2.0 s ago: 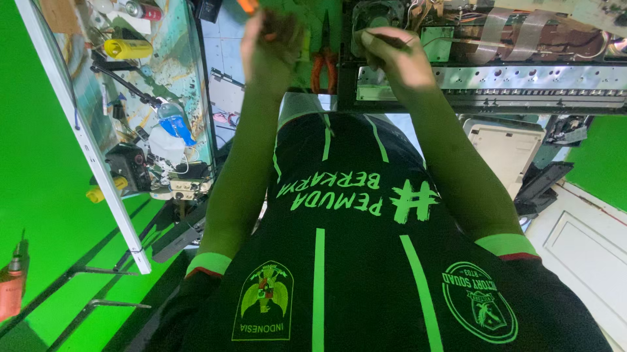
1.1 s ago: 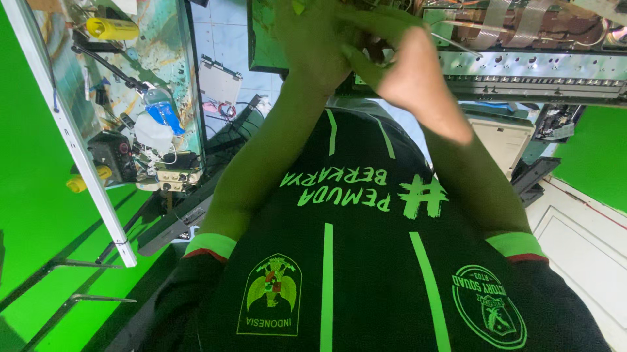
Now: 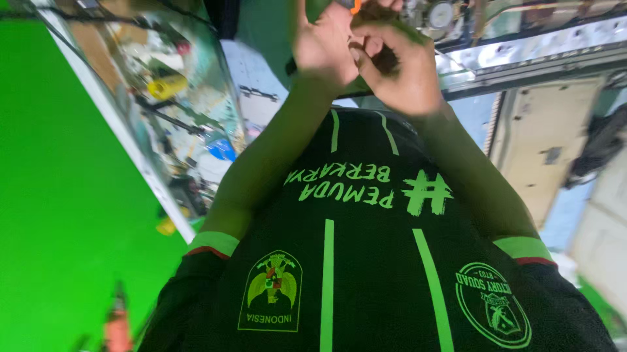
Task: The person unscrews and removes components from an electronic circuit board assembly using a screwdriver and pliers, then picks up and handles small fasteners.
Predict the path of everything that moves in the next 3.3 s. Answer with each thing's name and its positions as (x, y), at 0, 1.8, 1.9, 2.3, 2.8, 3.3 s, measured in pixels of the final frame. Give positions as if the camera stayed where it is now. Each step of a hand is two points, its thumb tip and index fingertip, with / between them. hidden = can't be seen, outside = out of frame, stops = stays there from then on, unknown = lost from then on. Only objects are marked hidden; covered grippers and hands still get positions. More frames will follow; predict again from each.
round clear plastic container: hidden (345, 62) (345, 70) (343, 76) stops
left hand: outside/(361, 3) (352, 42)/(339, 29) (351, 50)/(337, 35) (348, 52)/(334, 46) (346, 53)/(336, 42) (338, 46)/(334, 40)

